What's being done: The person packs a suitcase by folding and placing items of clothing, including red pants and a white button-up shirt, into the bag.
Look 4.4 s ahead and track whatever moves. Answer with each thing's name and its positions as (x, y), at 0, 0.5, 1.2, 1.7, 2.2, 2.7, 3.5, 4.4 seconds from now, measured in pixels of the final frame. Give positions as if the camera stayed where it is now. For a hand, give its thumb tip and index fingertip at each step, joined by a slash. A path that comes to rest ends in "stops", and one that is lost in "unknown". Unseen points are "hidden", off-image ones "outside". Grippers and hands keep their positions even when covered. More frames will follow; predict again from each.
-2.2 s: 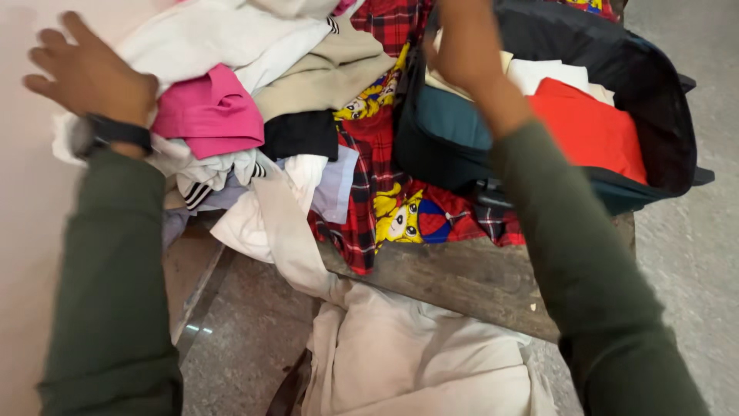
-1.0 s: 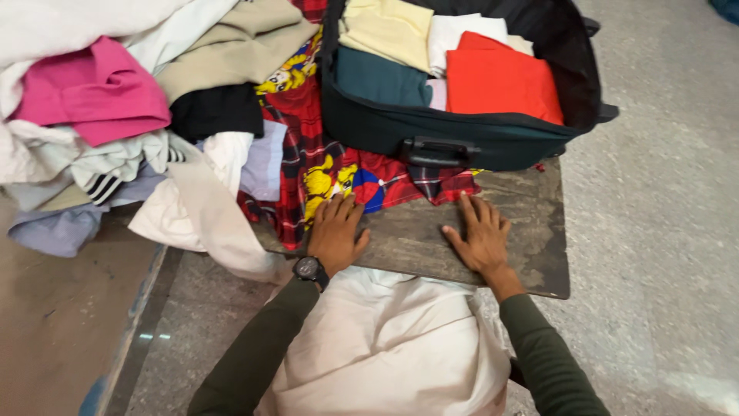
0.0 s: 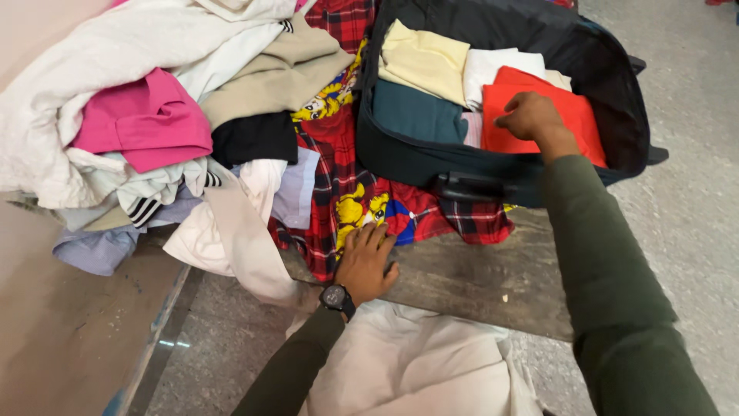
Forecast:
red pants: (554, 116) (538, 112) (540, 110) (529, 103) (568, 212) (466, 309) (489, 354) (476, 352)
left hand: (396, 265)/(393, 234) (393, 261)/(390, 230) (393, 260)/(390, 230) (394, 260)/(390, 230) (397, 268)/(393, 235) (393, 265)/(389, 238) (403, 270)/(392, 266) (398, 297)/(418, 270)
right hand: (495, 118)/(511, 108) (484, 109)/(512, 103) (506, 101)/(516, 100) (544, 77)/(551, 74) (648, 181)/(620, 151) (506, 268)/(501, 274) (510, 270)/(505, 265) (491, 274)/(503, 262)

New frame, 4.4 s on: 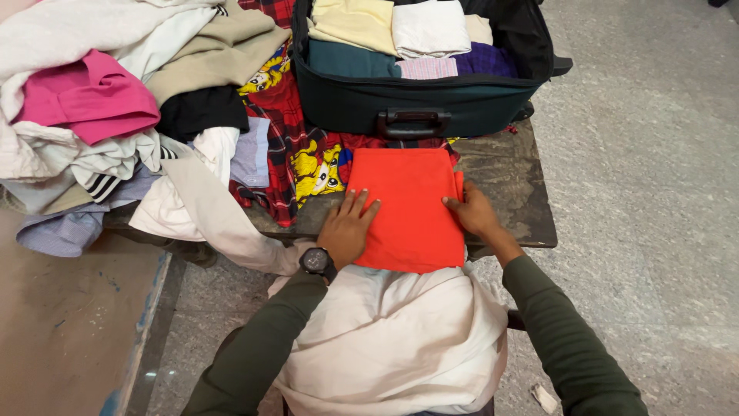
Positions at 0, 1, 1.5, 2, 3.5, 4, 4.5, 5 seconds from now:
red pants: (406, 209) (407, 206) (406, 204) (404, 200) (378, 197) (380, 200) (377, 200) (387, 198)
left hand: (362, 227)/(376, 199) (366, 226)/(376, 198) (367, 228)/(375, 199) (369, 227)/(375, 198) (273, 189)/(267, 179) (373, 242)/(369, 199) (366, 256)/(371, 209) (365, 256)/(370, 210)
right hand: (446, 199)/(456, 189) (455, 201)/(455, 191) (451, 198)/(441, 209) (438, 197)/(423, 197) (493, 180)/(504, 153) (421, 217)/(444, 186) (432, 219)/(431, 192) (511, 182)/(517, 169)

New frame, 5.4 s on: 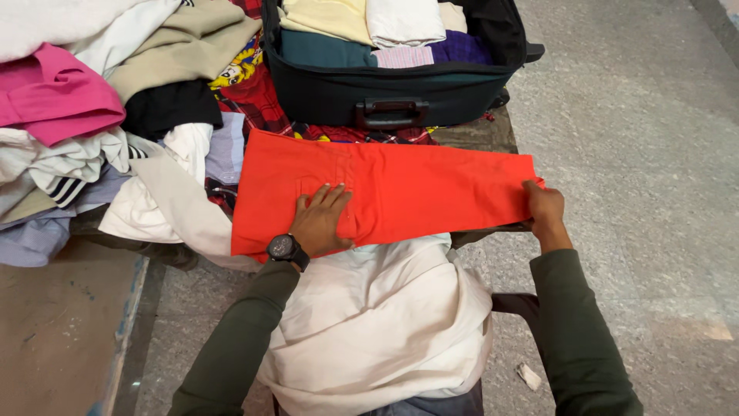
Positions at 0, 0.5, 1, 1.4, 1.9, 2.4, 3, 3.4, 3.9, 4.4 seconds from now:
red pants: (381, 193) (376, 193) (380, 195) (380, 194) (339, 195) (328, 198) (339, 193) stops
left hand: (350, 248)/(349, 195) (345, 236)/(344, 201) (332, 203)/(318, 192) (306, 184)/(297, 179) (138, 192)/(117, 196) (284, 190)/(260, 156) (291, 194)/(275, 164) (354, 218)/(351, 184) (317, 204)/(295, 169) (357, 223)/(346, 186)
right hand: (527, 183)/(529, 189) (528, 193)/(534, 186) (532, 191)/(541, 187) (538, 186)/(563, 178) (569, 187)/(588, 187) (514, 166)/(551, 140) (469, 189)/(482, 164) (410, 205)/(414, 167) (462, 185)/(479, 160) (374, 229)/(377, 192)

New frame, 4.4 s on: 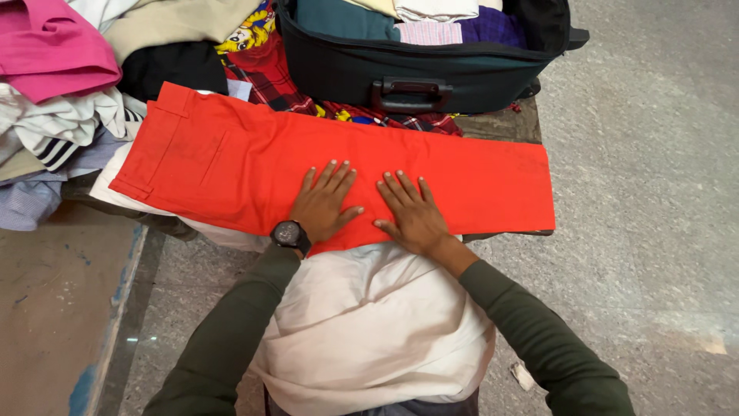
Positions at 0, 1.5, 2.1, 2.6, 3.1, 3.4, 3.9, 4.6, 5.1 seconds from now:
left hand: (362, 210)/(353, 171) (348, 199)/(335, 161) stops
right hand: (379, 218)/(386, 179) (500, 159)/(541, 150) (421, 190)/(451, 161) (518, 174)/(553, 170) (458, 170)/(476, 148) (455, 171)/(477, 147) (455, 172)/(482, 145) (471, 167)/(483, 162) (458, 191)/(466, 190)

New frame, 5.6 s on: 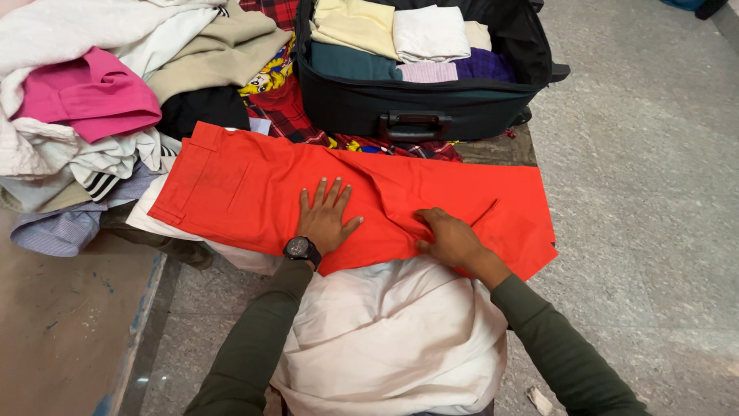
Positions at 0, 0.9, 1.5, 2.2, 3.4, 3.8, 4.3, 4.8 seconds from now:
red pants: (367, 206) (365, 205) (363, 210) (360, 224) (357, 223) (356, 205) (355, 199) (360, 209)
left hand: (361, 218)/(347, 184) (360, 218)/(347, 182) (336, 215)/(345, 202) (335, 221)/(324, 201) (273, 163)/(268, 143) (253, 131)/(254, 125) (307, 163)/(291, 138) (242, 206)/(232, 209)
right hand: (421, 243)/(418, 212) (411, 230)/(410, 210) (398, 285)/(383, 287) (450, 206)/(457, 189) (506, 183)/(508, 160) (516, 155)/(521, 157) (498, 170)/(519, 142) (470, 196)/(480, 173)

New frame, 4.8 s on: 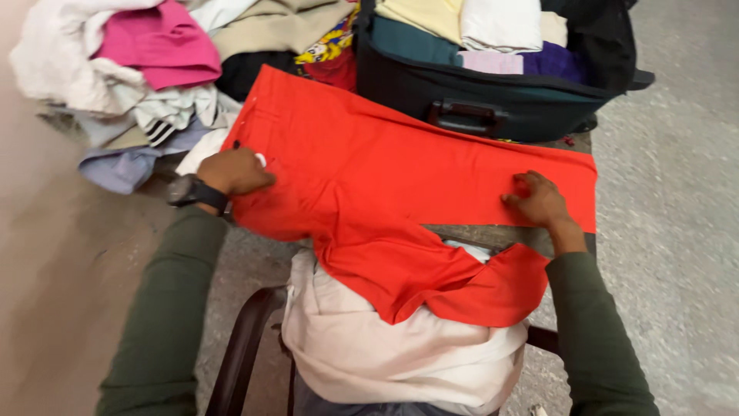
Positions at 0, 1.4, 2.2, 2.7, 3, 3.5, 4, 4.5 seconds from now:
red pants: (387, 196) (380, 191) (400, 202) (400, 198) (416, 191) (411, 198) stops
left hand: (270, 177)/(260, 179) (268, 165)/(242, 144) (323, 163)/(326, 165) (306, 174)/(308, 178) (321, 179)/(326, 180) (331, 180)/(324, 190) (332, 179)/(327, 184) (334, 181)/(332, 187)
right hand: (504, 198)/(518, 176) (610, 206)/(613, 211) (439, 193)/(443, 171) (418, 201)/(422, 186) (349, 188)/(353, 191) (322, 199)/(339, 207) (332, 196)/(338, 200) (344, 192)/(339, 196)

